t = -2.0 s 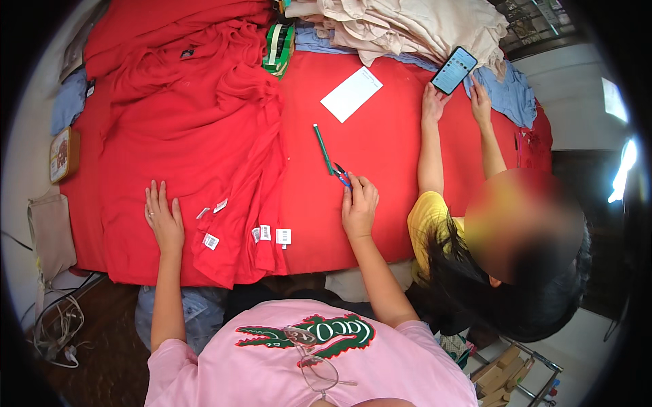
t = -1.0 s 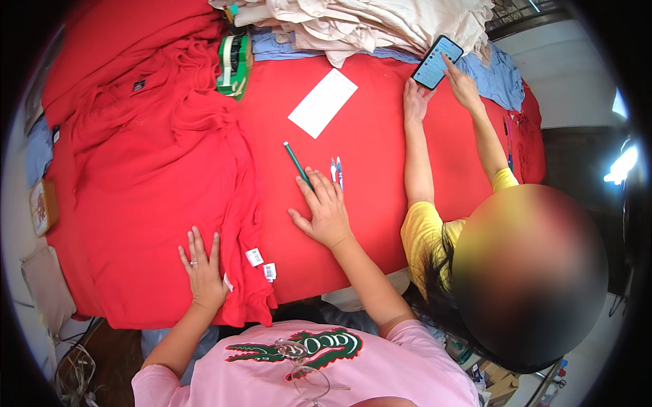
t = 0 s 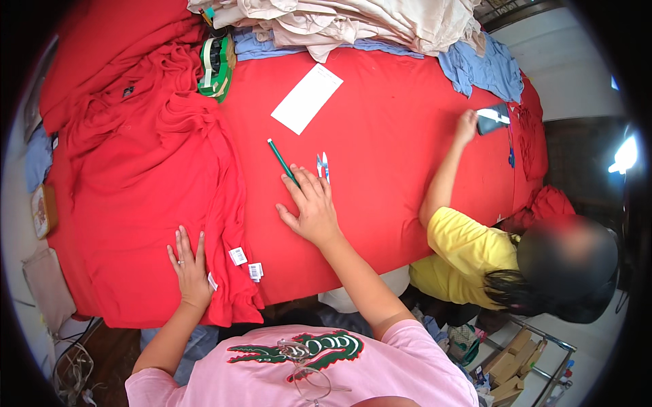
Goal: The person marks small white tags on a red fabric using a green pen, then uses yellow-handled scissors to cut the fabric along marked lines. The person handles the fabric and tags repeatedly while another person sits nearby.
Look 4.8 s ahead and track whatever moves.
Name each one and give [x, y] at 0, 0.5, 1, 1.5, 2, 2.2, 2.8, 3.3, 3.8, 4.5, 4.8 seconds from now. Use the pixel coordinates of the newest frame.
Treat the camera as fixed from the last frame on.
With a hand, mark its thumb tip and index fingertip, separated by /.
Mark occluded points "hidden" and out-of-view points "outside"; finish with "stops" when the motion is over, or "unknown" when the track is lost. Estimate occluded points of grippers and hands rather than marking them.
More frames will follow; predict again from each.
clear pouch with yellow zipper: hidden hidden hidden hidden [45, 311] [45, 311] [46, 290] [38, 316] [148, 281] [178, 265] [173, 266]
left hand: [211, 265]/[197, 231] [211, 263]/[201, 228] [237, 269]/[220, 238] [173, 301]/[173, 288] [134, 272]/[111, 255] [103, 264]/[89, 251] [46, 302]/[48, 298] [36, 321]/[33, 313] [125, 279]/[107, 254] [167, 290]/[161, 268] [159, 285]/[155, 263]
right hand: [282, 206]/[286, 178] [287, 200]/[289, 174] [300, 189]/[295, 169] [269, 244]/[269, 222] [196, 263]/[184, 235] [191, 255]/[179, 227] [193, 250]/[180, 221] [134, 265]/[123, 236] [185, 286]/[188, 281] [185, 268]/[186, 262] [178, 266]/[181, 260]

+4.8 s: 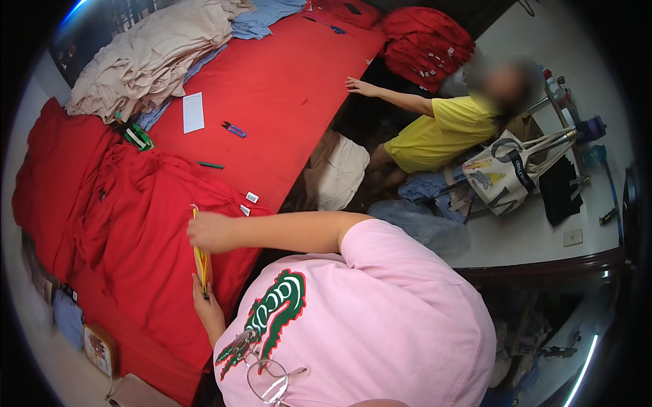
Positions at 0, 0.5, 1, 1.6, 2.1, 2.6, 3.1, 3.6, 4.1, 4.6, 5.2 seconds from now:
clear pouch with yellow zipper: [202, 254] [202, 253] [204, 253] [200, 254] [202, 253] [201, 257] [204, 235] [203, 235] [213, 245] [224, 269] [127, 361]
yellow-handled scissors: hidden hidden hidden hidden hidden [189, 239] [191, 289] [192, 269] [207, 198] [190, 235] [246, 250]
left hand: [207, 285]/[193, 273] [211, 288]/[199, 275] [209, 285]/[197, 274] [206, 285]/[196, 277] [204, 286]/[194, 276] [199, 282]/[192, 274] [201, 284]/[204, 281] [208, 280]/[206, 272] [216, 283]/[208, 273] [182, 247]/[184, 242] [123, 400]/[122, 393]
right hand: [203, 247]/[202, 242] [211, 270]/[211, 265] [211, 253]/[208, 250] [205, 256]/[202, 252] [210, 256]/[209, 252] [208, 246]/[208, 236] [201, 286]/[200, 278] [203, 269]/[201, 263] [210, 204]/[215, 199] [190, 247]/[192, 246] [252, 249]/[249, 245]

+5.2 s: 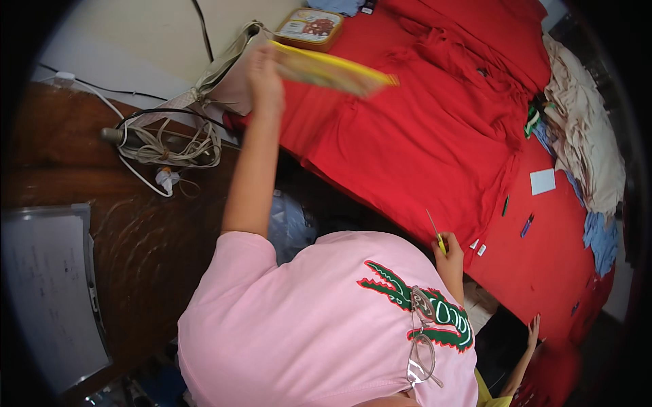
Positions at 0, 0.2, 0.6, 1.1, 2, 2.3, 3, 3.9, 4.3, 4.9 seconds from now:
clear pouch with yellow zipper: [328, 70] [208, 45] [217, 55] [235, 69] [282, 93] [316, 130] [312, 123] [290, 29] [257, 82] hidden
yellow-handled scissors: [438, 236] [445, 237] [461, 253] [486, 273] [468, 227] [462, 200] stops
beige shoulder bag: [232, 76] [232, 76] [232, 76] [232, 76] [261, 83] [276, 93] [283, 84] [255, 83] [250, 81] [258, 67]
left hand: [268, 48]/[276, 49] [164, 55]/[172, 51] [184, 55]/[182, 59] [238, 62]/[238, 68] [276, 72]/[266, 70] [297, 128]/[296, 106] [262, 100]/[260, 104] [227, 96]/[232, 103] [206, 97]/[211, 101] [211, 48]/[205, 47]
right hand: [437, 241]/[440, 237] [445, 249]/[446, 244] [461, 266]/[462, 258] [480, 287]/[485, 272] [469, 249]/[475, 234] [399, 158]/[403, 140] [312, 117]/[325, 123] [298, 36]/[288, 32] [280, 109]/[264, 88] [468, 228]/[475, 221]

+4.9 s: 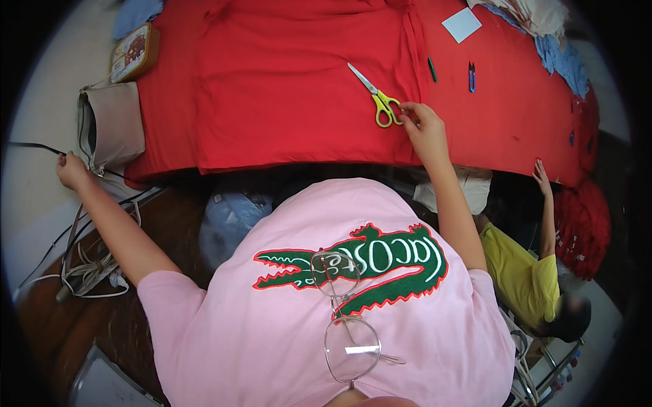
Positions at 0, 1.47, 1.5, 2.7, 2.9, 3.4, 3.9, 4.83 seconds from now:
yellow-handled scissors: [377, 96] [429, 122] [427, 122] [390, 139] [390, 138] [388, 134] [387, 133] [382, 135]
beige shoulder bag: [112, 124] [122, 141] stops
red shirt with white tag: [309, 71] [309, 71] [309, 71] [315, 61] [315, 60] stops
left hand: [71, 146]/[68, 148] [284, 122]/[276, 118] [299, 125]/[293, 120] [369, 138]/[343, 100] [368, 137]/[338, 99] [370, 135]/[337, 96] [369, 135]/[336, 97] [361, 138]/[327, 104]
right hand: [403, 117]/[405, 106] [428, 141]/[424, 136] [427, 141]/[422, 136] [404, 163]/[410, 143] [404, 163]/[409, 142] [403, 158]/[409, 140] [402, 155]/[409, 140] [394, 158]/[401, 144]

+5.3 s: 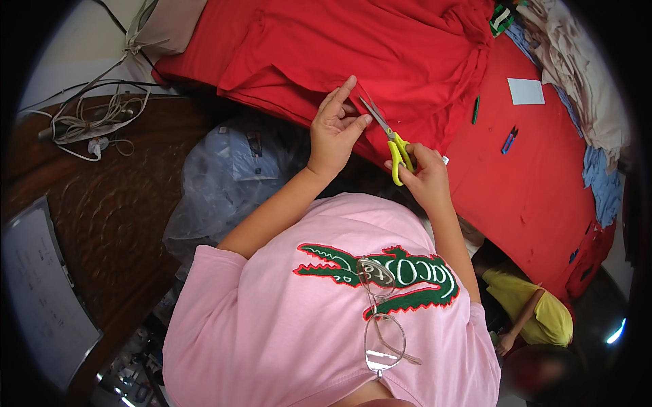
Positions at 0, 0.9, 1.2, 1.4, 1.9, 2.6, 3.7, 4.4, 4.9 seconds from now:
yellow-handled scissors: [392, 136] [385, 136] [384, 134] [384, 132] [383, 131] [377, 131] [365, 127] [363, 120] [367, 122]
red shirt with white tag: [369, 43] [363, 41] [362, 41] [362, 41] [364, 39] [361, 38] stops
left hand: [368, 121]/[351, 79] [354, 114]/[333, 75] [355, 117]/[336, 76] [356, 117]/[335, 75] [352, 112]/[333, 75] [347, 110]/[324, 75] [335, 108]/[310, 72] [335, 105]/[318, 73] [328, 110]/[319, 86]
right hand: [391, 165]/[404, 154] [386, 165]/[403, 152] [385, 164]/[401, 150] [386, 161]/[399, 148] [383, 160]/[398, 149] [376, 159]/[389, 151] [367, 155]/[382, 146] [368, 149]/[379, 143] [374, 152]/[387, 139]

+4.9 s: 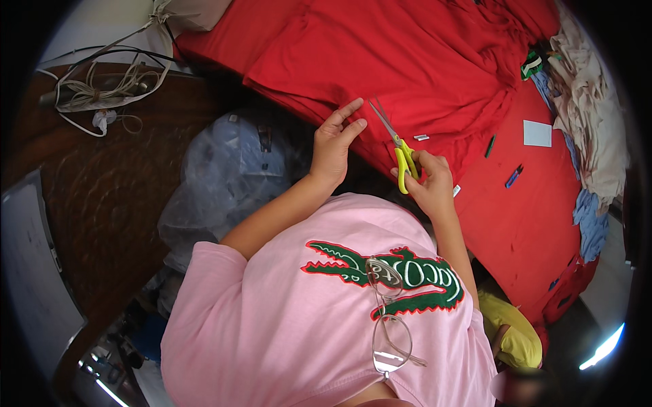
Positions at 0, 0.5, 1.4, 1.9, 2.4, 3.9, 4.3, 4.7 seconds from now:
yellow-handled scissors: [397, 142] [390, 143] [402, 105] [466, 134] [474, 186] [443, 189] [469, 185] [551, 163]
red shirt with white tag: [399, 55] [399, 55] [392, 58] [383, 62] [384, 65] [422, 50] [422, 50] hidden
red shirt with white tag: hidden hidden hidden hidden hidden [365, 102] [377, 106] [422, 50]
left hand: [363, 125]/[358, 98] [364, 132]/[355, 89] [354, 124]/[334, 97] [252, 77]/[237, 67] [239, 50]/[243, 44] [243, 66]/[236, 69] [256, 36]/[253, 38] outside
right hand: [399, 173]/[412, 162] [396, 173]/[409, 157] [381, 134]/[392, 132] [433, 149]/[444, 146] [456, 194]/[463, 188] [435, 205]/[446, 204] [447, 198]/[453, 201] [535, 151]/[532, 148]

